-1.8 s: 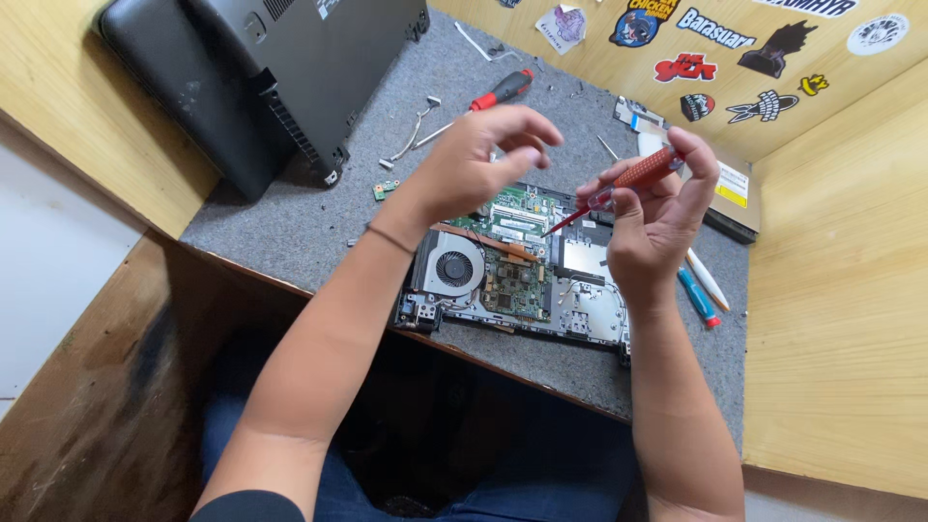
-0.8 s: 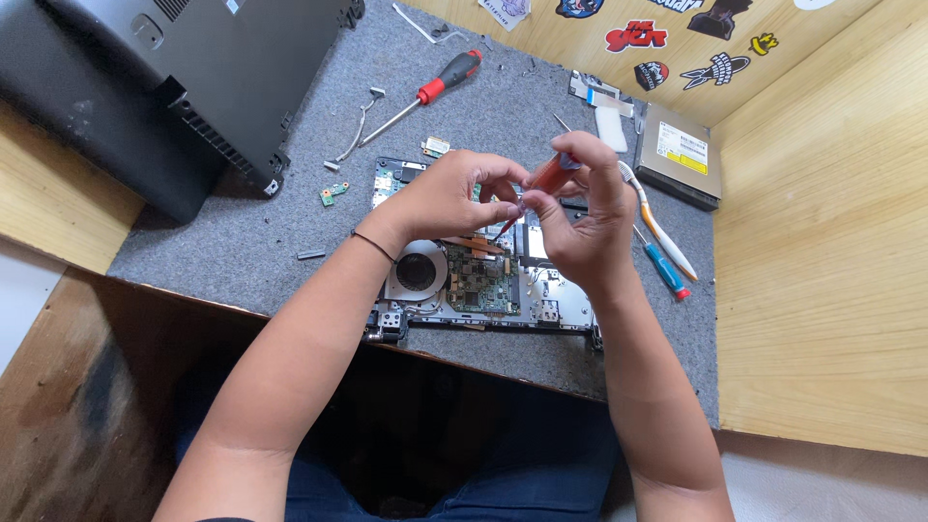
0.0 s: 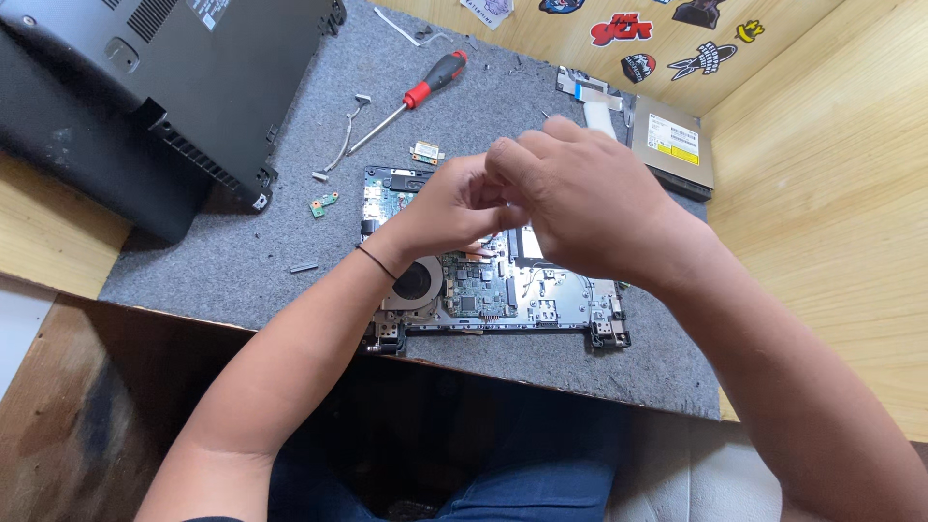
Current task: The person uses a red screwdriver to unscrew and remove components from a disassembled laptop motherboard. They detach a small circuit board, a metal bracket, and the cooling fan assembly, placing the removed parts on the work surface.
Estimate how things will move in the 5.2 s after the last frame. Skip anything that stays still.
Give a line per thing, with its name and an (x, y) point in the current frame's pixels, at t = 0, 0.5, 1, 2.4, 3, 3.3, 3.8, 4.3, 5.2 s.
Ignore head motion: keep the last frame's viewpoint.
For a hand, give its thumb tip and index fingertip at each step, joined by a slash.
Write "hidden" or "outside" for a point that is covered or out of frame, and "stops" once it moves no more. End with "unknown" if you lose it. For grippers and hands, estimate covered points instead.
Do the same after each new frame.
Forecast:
red screwdriver with red shaft: (504, 212) (495, 218) (505, 216) (515, 200) (513, 198) (500, 199) (481, 201) (461, 215) (449, 222)
left hand: (528, 218)/(529, 198) (520, 226)/(514, 211) (507, 212)/(519, 218) (520, 229)/(516, 209) (522, 236)/(508, 203) (470, 162)/(480, 165) (467, 149)/(476, 154) (474, 202)/(490, 217) (475, 235)/(448, 203)
right hand: (534, 207)/(513, 188) (514, 193)/(506, 187) (533, 201)/(484, 168) (489, 212)/(519, 183) (529, 214)/(517, 189) (514, 215)/(507, 182) (483, 193)/(488, 176) (477, 205)/(469, 190) (445, 191)/(502, 190)

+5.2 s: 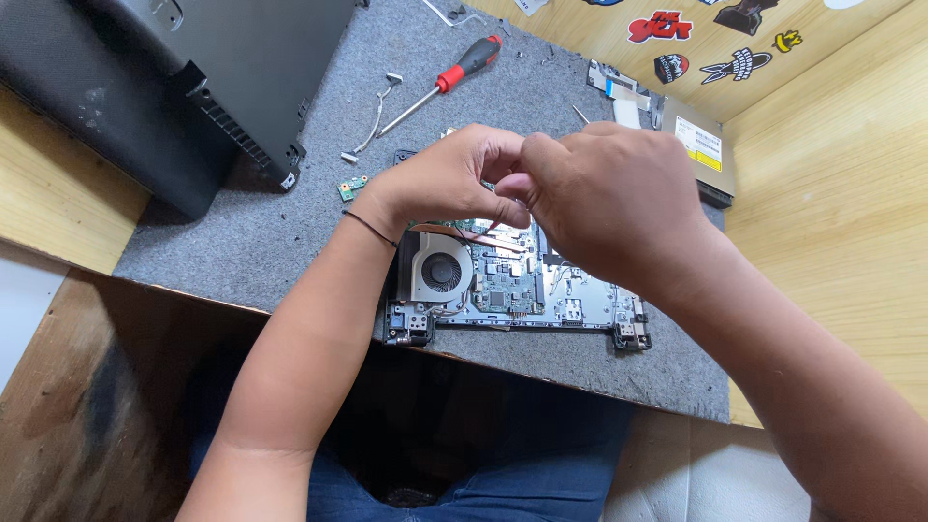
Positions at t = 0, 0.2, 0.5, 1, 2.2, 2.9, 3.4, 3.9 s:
red screwdriver with red shaft: (506, 213) (522, 201) (521, 206) (529, 197) (528, 204) (527, 228) (523, 224) (503, 242)
left hand: (531, 227)/(508, 193) (524, 200)/(540, 202) (531, 210)/(543, 212) (537, 219)/(548, 207) (533, 217)/(543, 209) (537, 245)/(543, 230) (532, 240)/(543, 230) (530, 248)/(533, 242)
right hand: (505, 180)/(565, 183) (569, 188)/(527, 166) (558, 199)/(543, 181) (517, 216)/(536, 162) (524, 164)/(562, 170) (552, 210)/(537, 213) (552, 207)/(536, 211) (572, 228)/(508, 224)

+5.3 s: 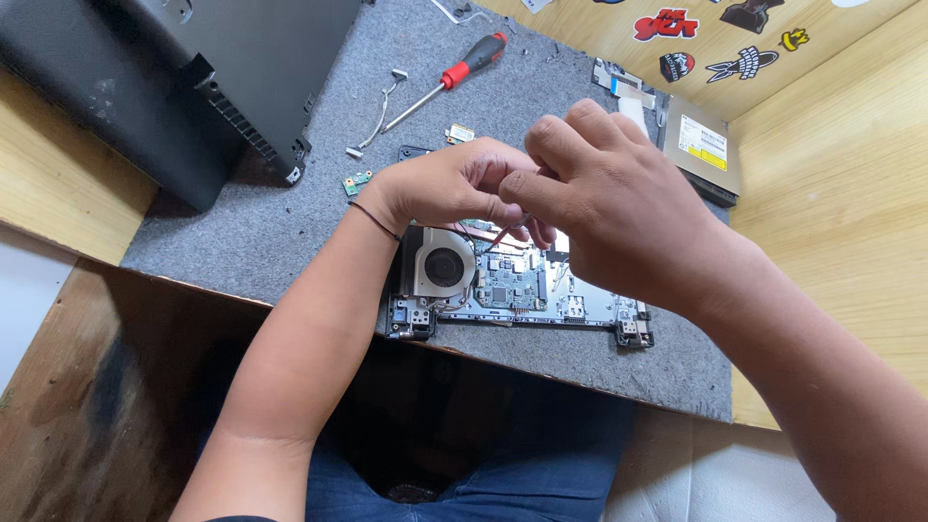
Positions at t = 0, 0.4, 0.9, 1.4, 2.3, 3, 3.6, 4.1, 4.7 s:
red screwdriver with red shaft: (515, 223) (515, 221) (528, 205) (530, 219) (542, 232) (556, 233) (570, 214) (575, 226) (575, 228)
left hand: (530, 225)/(545, 224) (534, 226)/(547, 224) (527, 215)/(550, 217) (532, 227)/(540, 218) (560, 236)/(567, 235) (580, 242)/(573, 242) (584, 245)/(567, 215) (578, 244)/(588, 225) (576, 245)/(588, 227)
right hand: (557, 205)/(510, 187) (560, 202)/(520, 187) (560, 190)/(528, 165) (540, 169)/(588, 191) (580, 223)/(552, 217) (593, 222)/(582, 228) (577, 225)/(582, 194) (585, 203)/(627, 213) (572, 200)/(621, 211)

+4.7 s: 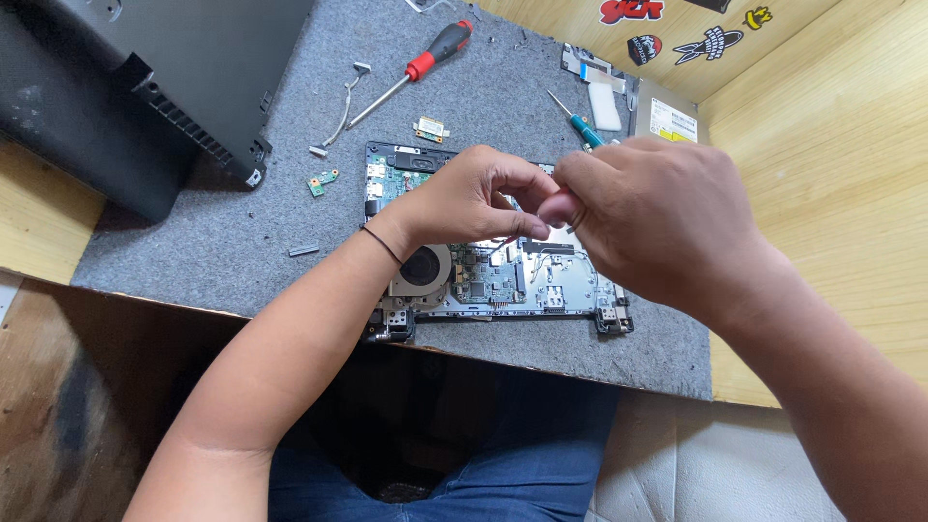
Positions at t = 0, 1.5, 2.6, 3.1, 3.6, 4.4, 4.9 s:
red screwdriver with red shaft: (548, 220) (535, 218) (591, 171) (633, 158) (624, 161) (616, 166) (615, 166)
cooling fan with copper heat pipe: (422, 267) (422, 267) (422, 267) (422, 267) (426, 264) (408, 268) (395, 261)
left hand: (551, 237)/(562, 218) (549, 242)/(536, 235) (517, 198)/(536, 170) (410, 324)/(429, 237) (415, 312)/(425, 232) (400, 322)/(400, 253) (387, 314)/(383, 257)
right hand: (544, 192)/(593, 201) (539, 204)/(565, 206) (593, 156)/(628, 116) (661, 139)/(678, 130) (652, 139)/(668, 124) stops

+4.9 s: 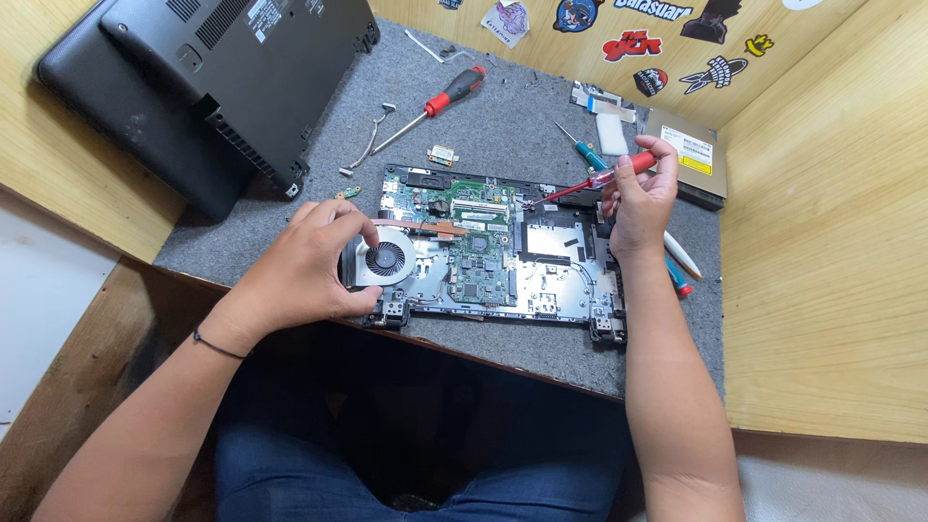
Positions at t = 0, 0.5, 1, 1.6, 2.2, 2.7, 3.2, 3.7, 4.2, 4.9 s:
red screwdriver with red shaft: (597, 180) (599, 182) (597, 186) (598, 186) (600, 186) (619, 178) stops
cooling fan with copper heat pipe: (386, 255) (399, 271) (409, 271) (409, 275) (404, 273) (461, 187) (502, 152) stops
black coin cell battery: (439, 207) (439, 207) (439, 207) (439, 207) (439, 207) (439, 207) (439, 207) (439, 207) (439, 207) (425, 222)
left hand: (373, 297)/(372, 249) (387, 312)/(390, 261) (433, 225)/(426, 227) (435, 230)/(430, 234) (405, 315)/(423, 233) (470, 228)/(481, 168) (509, 158)/(519, 115) (406, 197)/(407, 207) (412, 196)/(401, 198) (404, 195)/(410, 202)
right hand: (622, 154)/(639, 136) (620, 159)/(641, 138) (613, 162)/(636, 139) (615, 161)/(636, 140) (617, 161)/(638, 140) (644, 158)/(664, 147) (646, 161)/(661, 148) (636, 161)/(657, 149) stops

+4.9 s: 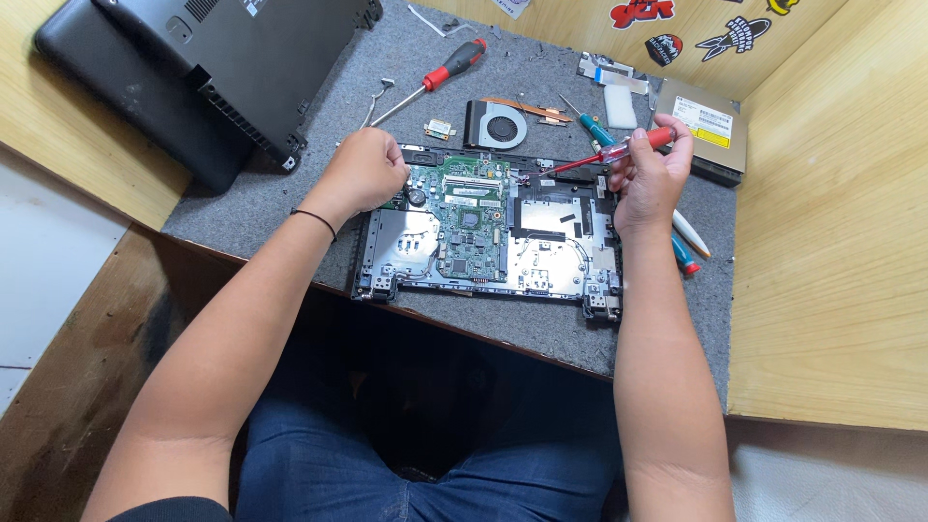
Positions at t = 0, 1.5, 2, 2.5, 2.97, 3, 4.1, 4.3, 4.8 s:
red screwdriver with red shaft: (613, 152) (612, 150) (614, 147) (633, 155) (624, 156) (622, 156) (549, 178) (555, 176) (595, 164)
black coin cell battery: (416, 196) (446, 111) (436, 110) stops
left hand: (395, 168)/(403, 176) (437, 82)/(448, 97) (362, 176)/(374, 172) (361, 206)/(371, 188) (362, 207)/(373, 186) (362, 208)/(373, 186) (331, 186)/(345, 181) stops
right hand: (637, 132)/(660, 117) (637, 129)/(654, 113) (639, 125)/(654, 115) (662, 129)/(678, 116) (646, 121)/(670, 107) (641, 119)/(666, 104) (544, 159)/(574, 101) (551, 154)/(585, 100) (605, 131)/(649, 93)

